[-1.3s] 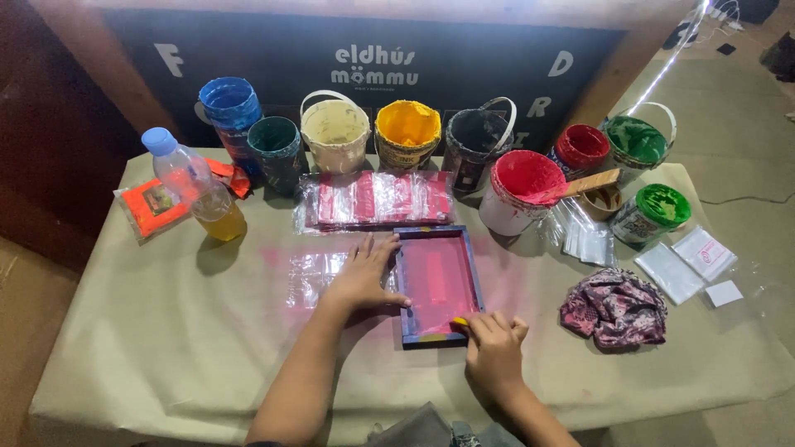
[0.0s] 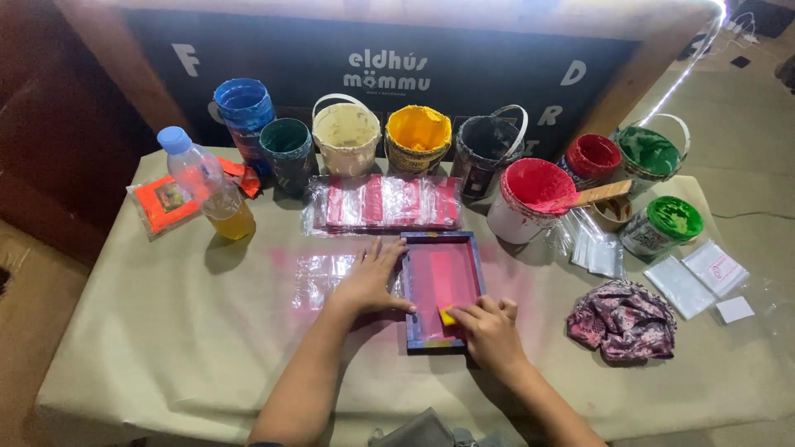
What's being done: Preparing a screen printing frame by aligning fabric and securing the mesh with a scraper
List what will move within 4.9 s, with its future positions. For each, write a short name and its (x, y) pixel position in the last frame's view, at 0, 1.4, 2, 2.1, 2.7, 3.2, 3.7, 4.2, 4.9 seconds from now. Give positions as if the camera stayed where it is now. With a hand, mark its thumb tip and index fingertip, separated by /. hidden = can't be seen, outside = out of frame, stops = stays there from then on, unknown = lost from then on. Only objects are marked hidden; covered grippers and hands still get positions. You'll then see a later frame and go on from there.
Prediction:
small yellow scraper: (450, 317) (461, 265) (450, 291) (453, 313) (443, 245) (438, 295) (454, 297) (447, 251) (461, 336)
right hand: (463, 323)/(452, 314) (467, 270)/(460, 266) (460, 297)/(448, 288) (465, 320)/(451, 308) (452, 249)/(442, 244) (446, 300)/(434, 295) (454, 305)/(451, 301) (454, 254)/(445, 249) (457, 349)/(455, 329)

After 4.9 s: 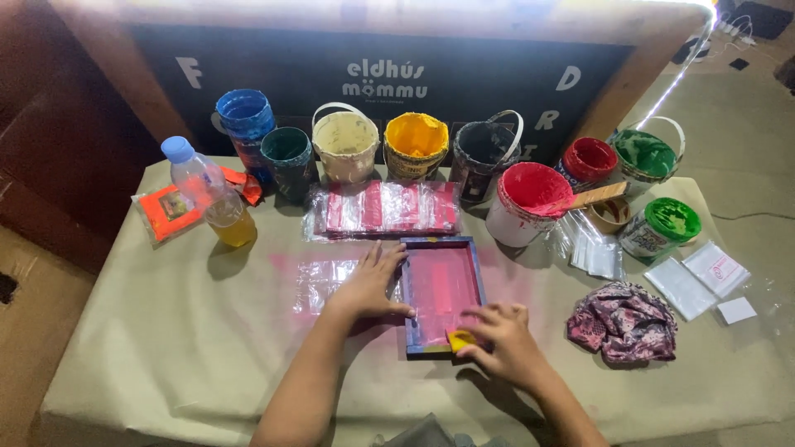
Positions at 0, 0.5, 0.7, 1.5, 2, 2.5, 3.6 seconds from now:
left hand: (415, 318)/(406, 250) (389, 273)/(388, 256) (383, 280)/(384, 269) (389, 285)/(396, 269) stops
right hand: (457, 353)/(454, 332) (485, 257)/(484, 246) (478, 272)/(485, 258) (476, 292)/(476, 267) (477, 290)/(475, 264) (478, 290)/(475, 262) (476, 281)/(475, 250)

